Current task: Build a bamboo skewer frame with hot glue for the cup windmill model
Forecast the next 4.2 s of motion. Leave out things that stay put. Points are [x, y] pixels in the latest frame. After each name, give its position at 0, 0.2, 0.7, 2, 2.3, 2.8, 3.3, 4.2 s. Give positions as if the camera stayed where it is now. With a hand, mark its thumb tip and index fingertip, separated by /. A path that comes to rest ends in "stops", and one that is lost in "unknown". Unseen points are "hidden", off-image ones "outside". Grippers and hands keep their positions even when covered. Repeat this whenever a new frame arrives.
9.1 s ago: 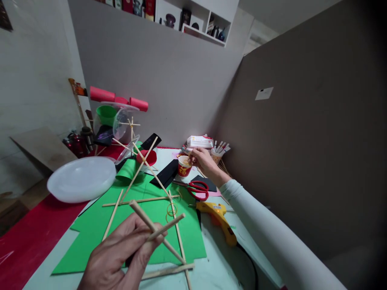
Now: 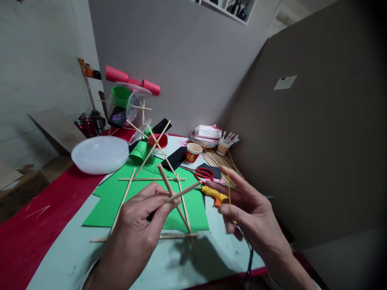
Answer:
bamboo skewer frame: [160, 189] [161, 192] [163, 189] [161, 192] [161, 191] [162, 192] [158, 194] [149, 191]
yellow rubber band: [229, 193] [220, 178] [187, 184] hidden [189, 205] [202, 212] [213, 176] [147, 176]
left hand: [173, 198]/[185, 206] [174, 199]/[185, 206] [172, 198]/[183, 212] [173, 200]/[176, 223] [174, 199]/[182, 215] [176, 200]/[188, 205] [177, 202]/[187, 211] [175, 203]/[181, 218]
right hand: [217, 204]/[219, 168] [204, 210]/[217, 155] [184, 221]/[170, 162] unknown

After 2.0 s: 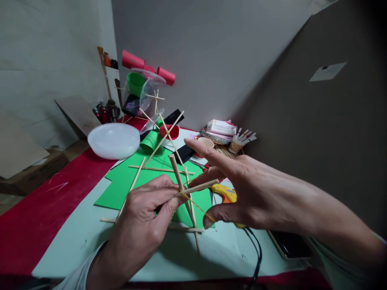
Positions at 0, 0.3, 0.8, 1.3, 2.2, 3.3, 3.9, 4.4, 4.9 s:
bamboo skewer frame: [169, 182] [170, 182] [171, 182] [166, 184] [158, 180] [158, 181] [167, 184] [179, 179] [181, 177]
yellow rubber band: hidden [200, 200] [212, 209] [231, 171] [158, 163] hidden [186, 204] [197, 207] [204, 210]
left hand: [182, 192]/[183, 216] [183, 192]/[191, 209] [185, 193]/[197, 199] [186, 194]/[196, 206] [183, 195]/[189, 212] [178, 193]/[181, 208] [181, 194]/[189, 212] [184, 198]/[192, 199] [182, 200]/[193, 201]

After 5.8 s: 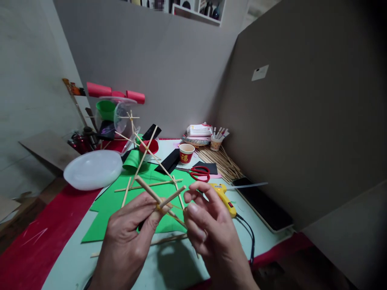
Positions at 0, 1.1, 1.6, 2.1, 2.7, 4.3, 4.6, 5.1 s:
bamboo skewer frame: [154, 192] [152, 193] [148, 194] [148, 195] [143, 196] [152, 192] [152, 191] [149, 197]
yellow rubber band: [171, 207] [176, 201] [178, 197] [184, 197] [150, 200] [160, 203] stops
left hand: [164, 206]/[177, 204] [166, 206]/[179, 209] [161, 205]/[171, 219] [164, 203]/[171, 222] [163, 204]/[172, 217] [164, 205]/[169, 202] [149, 220]/[150, 207] unknown
right hand: [189, 202]/[191, 192] [191, 179]/[191, 189] [199, 176]/[197, 181] [201, 179]/[198, 178] [156, 209]/[133, 178] [172, 220]/[165, 208] [176, 228]/[170, 213] [181, 184]/[177, 182]

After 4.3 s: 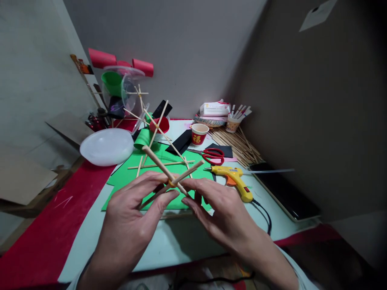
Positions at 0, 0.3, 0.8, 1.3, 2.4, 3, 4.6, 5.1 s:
bamboo skewer frame: [163, 171] [163, 170] [161, 176] [161, 177] [156, 179] [155, 182] [163, 174] [162, 162]
left hand: [177, 186]/[183, 183] [161, 199]/[162, 186] unknown
right hand: [185, 201]/[178, 188] [189, 209]/[183, 194] [194, 164]/[189, 163] [160, 131]/[162, 133] [147, 129]/[154, 135] [143, 136]/[154, 142] [156, 123]/[156, 126] [152, 112]/[159, 117]

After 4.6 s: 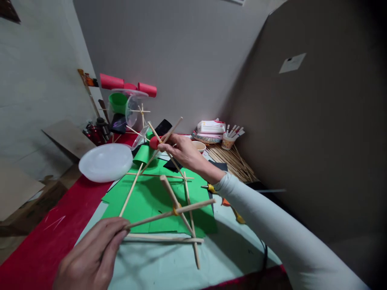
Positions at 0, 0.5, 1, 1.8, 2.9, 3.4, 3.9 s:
bamboo skewer frame: [162, 193] [161, 181] [159, 197] [157, 192] [169, 192] [171, 184] [173, 185]
right hand: [157, 144]/[157, 146] [155, 134]/[161, 138] [164, 139]/[166, 143] [168, 129]/[171, 134] [182, 126]/[183, 133] [187, 122]/[189, 128] [187, 130]/[187, 136]

